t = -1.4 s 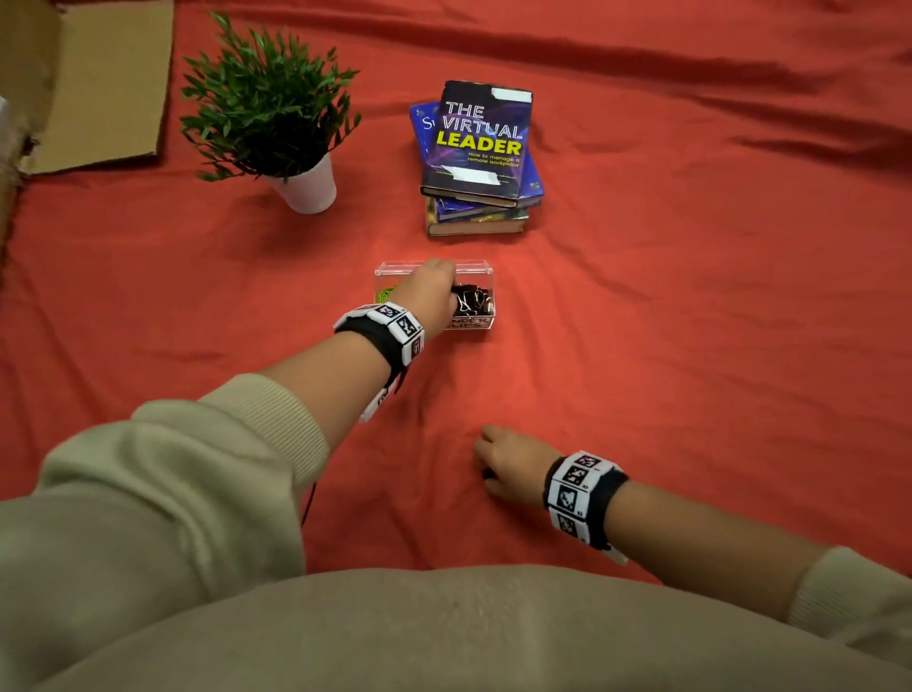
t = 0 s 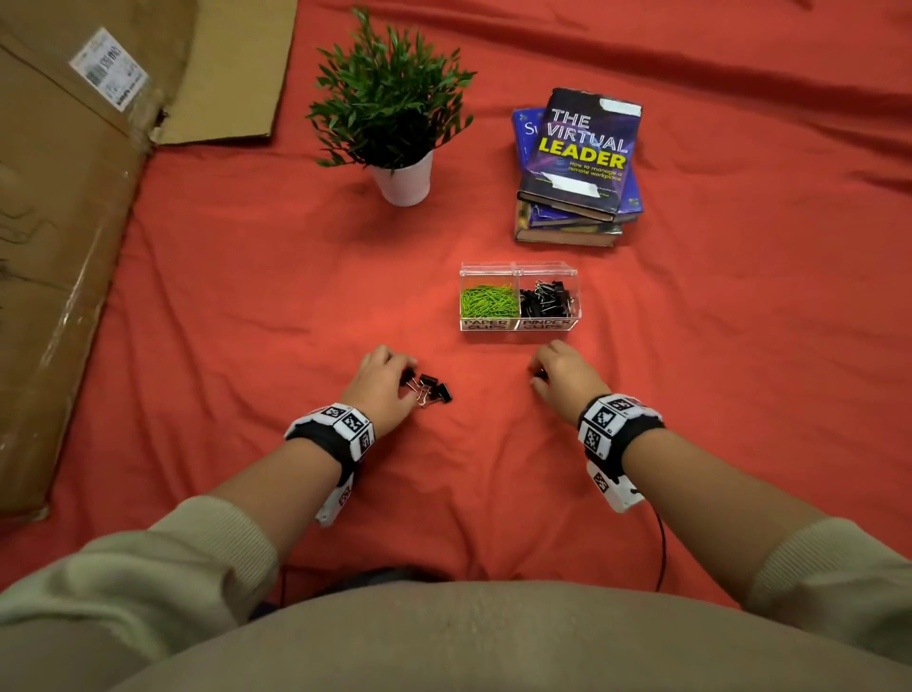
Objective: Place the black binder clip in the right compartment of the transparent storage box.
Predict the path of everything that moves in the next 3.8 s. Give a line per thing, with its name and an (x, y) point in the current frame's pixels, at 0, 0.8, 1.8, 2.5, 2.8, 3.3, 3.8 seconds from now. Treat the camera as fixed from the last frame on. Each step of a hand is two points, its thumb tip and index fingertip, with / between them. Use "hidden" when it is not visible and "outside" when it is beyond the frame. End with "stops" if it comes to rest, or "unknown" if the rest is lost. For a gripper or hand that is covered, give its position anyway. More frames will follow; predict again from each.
bunch of black binder clips: (426, 387) (431, 388) (540, 297) hidden hidden hidden hidden
black binder clip: hidden hidden (445, 446) (445, 446) (450, 450) (490, 392) (524, 384)
left hand: (413, 390)/(415, 366) (418, 389)/(435, 360) (528, 305)/(524, 295) (518, 308)/(524, 294) (467, 324)/(470, 293) (498, 321)/(503, 300) (537, 297)/(537, 294)
right hand: (536, 382)/(535, 372) (441, 403)/(440, 390) (563, 303)/(555, 299) (485, 414)/(478, 404) (455, 445)/(452, 436) (508, 387)/(504, 372) (516, 394)/(512, 386)

